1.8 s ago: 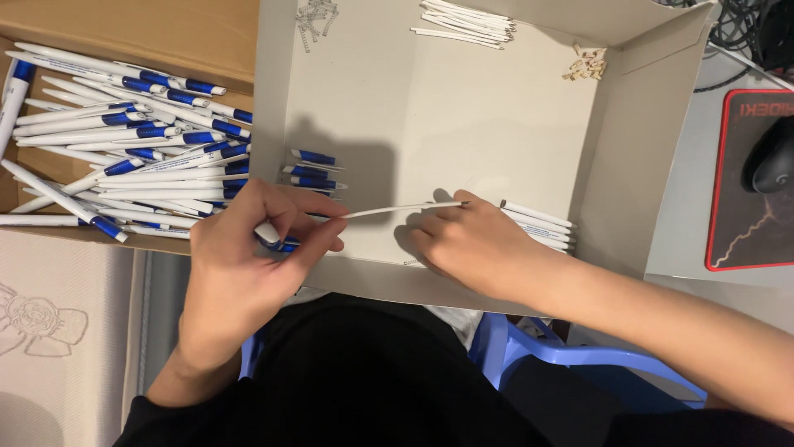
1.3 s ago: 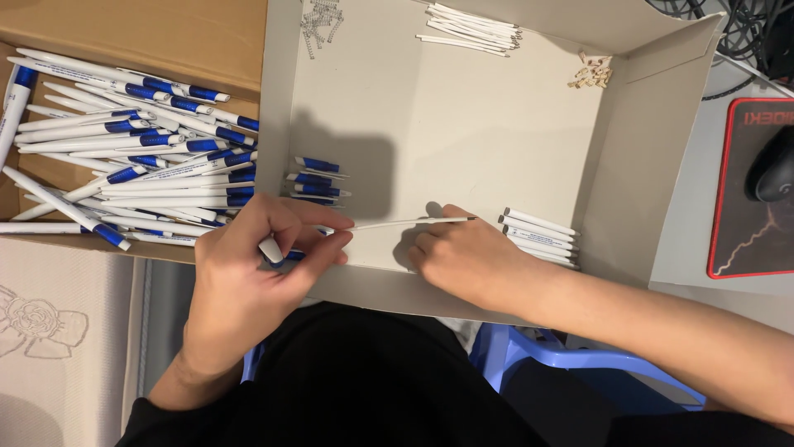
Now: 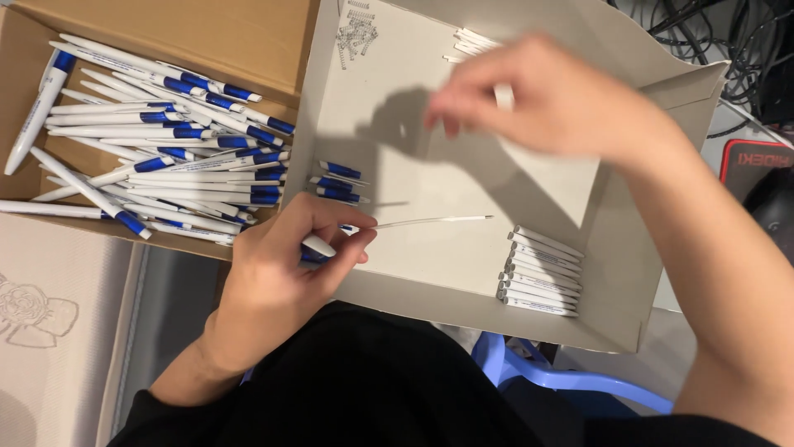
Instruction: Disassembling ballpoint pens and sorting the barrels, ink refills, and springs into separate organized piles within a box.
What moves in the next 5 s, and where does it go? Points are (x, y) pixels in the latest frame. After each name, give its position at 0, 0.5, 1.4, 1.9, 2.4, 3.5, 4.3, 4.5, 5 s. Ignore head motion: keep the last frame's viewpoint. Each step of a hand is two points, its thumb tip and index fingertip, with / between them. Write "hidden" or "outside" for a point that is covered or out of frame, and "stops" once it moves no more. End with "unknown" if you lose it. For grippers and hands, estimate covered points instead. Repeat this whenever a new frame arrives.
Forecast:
thin white ink refill: (431, 221) (440, 230) (484, 63) (487, 80) (487, 80) hidden hidden hidden hidden
blue pen top with white clip: (316, 248) (334, 246) (354, 248) (349, 237) (382, 237) hidden (447, 256) (411, 253) (393, 241)
left hand: (363, 238)/(358, 226) (376, 233)/(372, 224) (394, 255)/(357, 236) (340, 249)/(347, 225) (374, 245)/(383, 232) (430, 272)/(465, 270) (435, 263)/(446, 253) (412, 261)/(434, 237) (373, 242)/(390, 234)
right hand: (440, 106)/(431, 124) (456, 230)/(455, 231) (532, 54)/(540, 72) (499, 108)/(500, 118) (524, 118)/(500, 99) (457, 257)/(428, 280) (475, 258)/(438, 246) (488, 221)/(466, 227) (610, 107)/(610, 112)

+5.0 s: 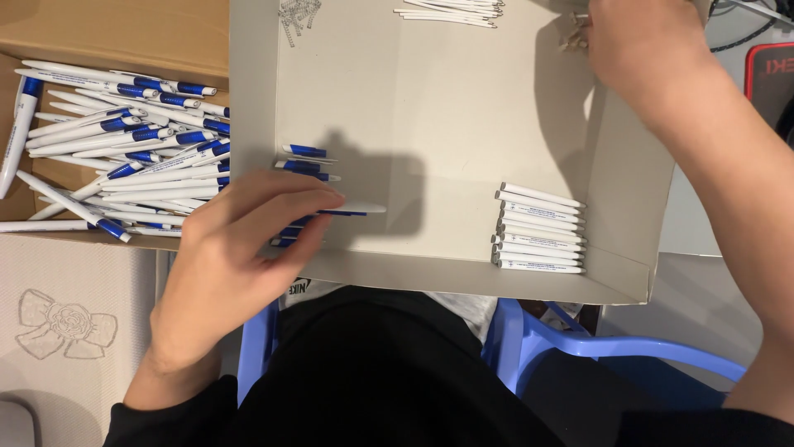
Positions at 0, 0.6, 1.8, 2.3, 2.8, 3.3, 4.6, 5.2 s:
blue pen top with white clip: (347, 210) (316, 193) (303, 203) (303, 203) (303, 203) hidden hidden hidden
white printed pen barrel: hidden hidden (71, 124) (69, 112) (145, 144) (464, 226) (475, 221) (472, 213)
blue pen top with white clip: hidden hidden (117, 114) (122, 93) outside (392, 229) (416, 219) (404, 214)
left hand: (320, 212)/(334, 201) (273, 188)/(283, 207) (107, 125)/(99, 101) (100, 117)/(109, 88) (183, 193)/(105, 187) (408, 242)/(421, 228) (410, 232)/(415, 212) (402, 228)/(412, 208)
right hand: (595, 38)/(597, 44) (517, 150)/(519, 130) (537, 227)/(523, 231) (523, 214)/(512, 210) (536, 208)/(528, 206) (496, 229)/(493, 218) (510, 225)/(507, 233) (513, 223)/(492, 209)

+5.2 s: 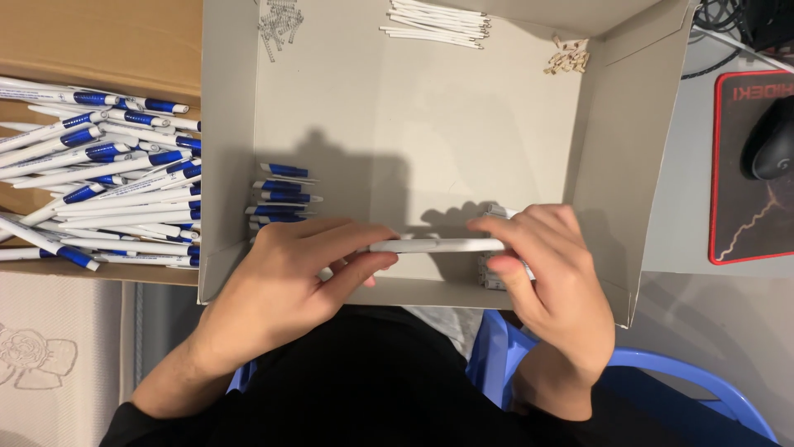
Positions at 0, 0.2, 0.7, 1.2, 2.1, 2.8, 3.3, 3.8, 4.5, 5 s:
left hand: (385, 262)/(395, 240) (381, 260)/(393, 237) (379, 255)/(392, 237) (376, 254)/(392, 239) (377, 256)/(383, 255) (375, 257)/(384, 256) (378, 260)/(388, 249) (378, 260)/(389, 245) (377, 262)/(387, 252) (376, 262)/(387, 255)
right hand: (498, 256)/(476, 238) (499, 246)/(492, 253) (498, 245)/(491, 252) (495, 250)/(487, 250) (489, 257)/(481, 249) (479, 258)/(483, 249) (475, 262)/(480, 245) (480, 260)/(474, 241) (481, 255)/(476, 251) (476, 255)/(475, 250)

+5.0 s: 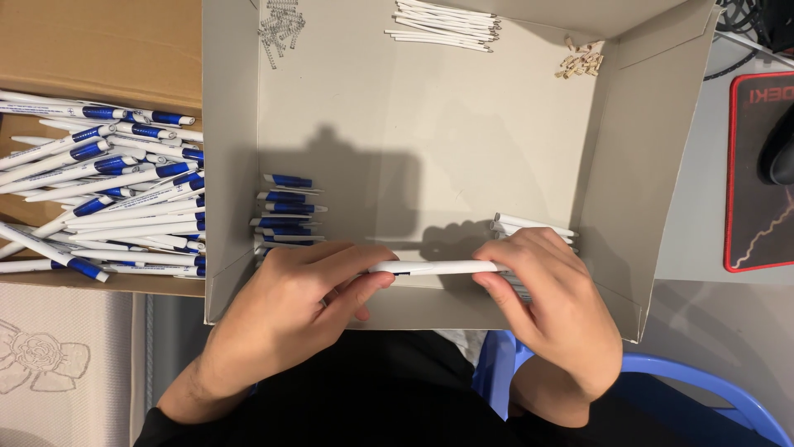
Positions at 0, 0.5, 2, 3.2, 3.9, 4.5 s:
white printed pen barrel: (453, 267) (455, 266) (480, 250) (425, 211) (416, 240) (416, 240)
blue pen top with white clip: (392, 269) (393, 269) (312, 262) (352, 250) (388, 272) (367, 263)
left hand: (380, 280)/(391, 271) (381, 279)/(392, 273) (317, 263)/(329, 243) (338, 270)/(347, 240) (372, 274)/(404, 248) (343, 265)/(360, 251)
right hand: (482, 271)/(480, 265) (485, 269)/(483, 265) (500, 257)/(497, 250) (463, 193)/(456, 203) (424, 247)/(377, 278) (453, 216)/(425, 214)

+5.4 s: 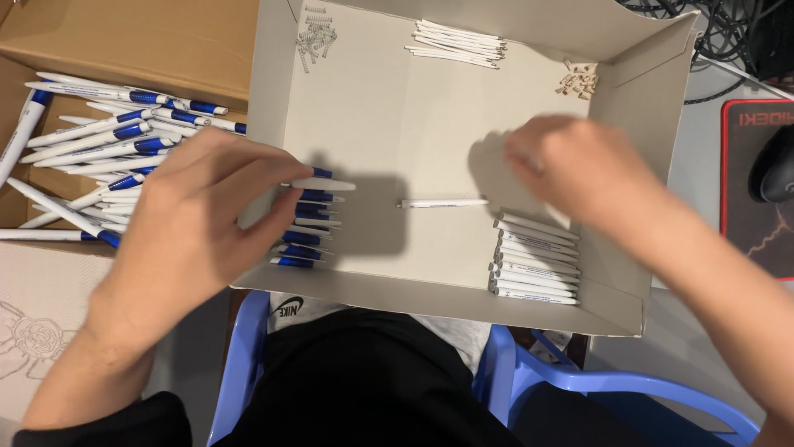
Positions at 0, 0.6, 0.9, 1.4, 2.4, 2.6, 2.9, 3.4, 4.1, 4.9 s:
white printed pen barrel: (445, 204) (439, 205) (441, 197) (474, 196) (474, 216) (485, 212) (500, 210) (544, 202) (531, 261) (531, 267)
thin white ink refill: hidden hidden hidden (413, 196) (412, 233) (408, 233) (406, 231) (412, 226) (377, 193) (379, 198)
small metal spring: hidden hidden hidden hidden hidden hidden (435, 225) (439, 219) (402, 183) (405, 190)
left hand: (296, 193)/(305, 172) (234, 189)/(248, 246) (248, 221)/(249, 270) (339, 220)/(340, 214) (386, 245)/(397, 241) (380, 244)/(391, 242) (371, 243)/(384, 240) (361, 240)/(375, 234) (329, 220)/(341, 208) (330, 224)/(337, 216)
right hand: (514, 158)/(516, 155) (470, 197)/(477, 196) (473, 199)/(479, 196) (504, 202)/(503, 188) (529, 207)/(517, 197) (539, 199)/(530, 190) (553, 194)/(548, 188) (601, 194)/(594, 175) (568, 272)/(556, 254) (587, 268)/(593, 280)

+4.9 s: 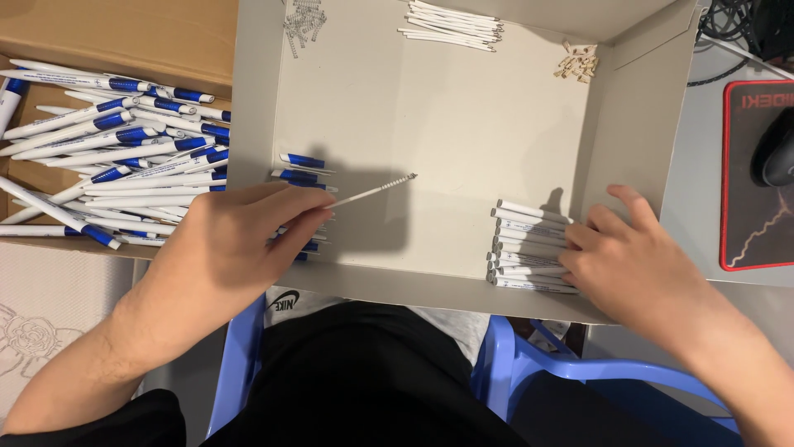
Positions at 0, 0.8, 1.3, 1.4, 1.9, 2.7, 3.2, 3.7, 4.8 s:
thin white ink refill: (371, 191) (386, 215) (389, 222) (379, 220) (325, 209) (338, 224) (432, 53) hidden hidden
small metal spring: (397, 183) (418, 213) (424, 221) (418, 219) hidden hidden hidden hidden hidden
left hand: (320, 219)/(328, 211) (326, 228)/(329, 230) (332, 227)/(333, 234) (322, 227)/(324, 233) (262, 234)/(261, 221) (296, 222)/(296, 233) (303, 221)/(293, 200) (105, 159)/(93, 134) (43, 169)/(40, 166)
right hand: (585, 259)/(591, 271) (526, 185)/(523, 170) (450, 212)/(444, 222) (437, 218)/(436, 223) (398, 95)/(398, 104) (366, 236)/(354, 214) (474, 50)/(472, 53) (507, 29)/(481, 12) (550, 246)/(542, 251)

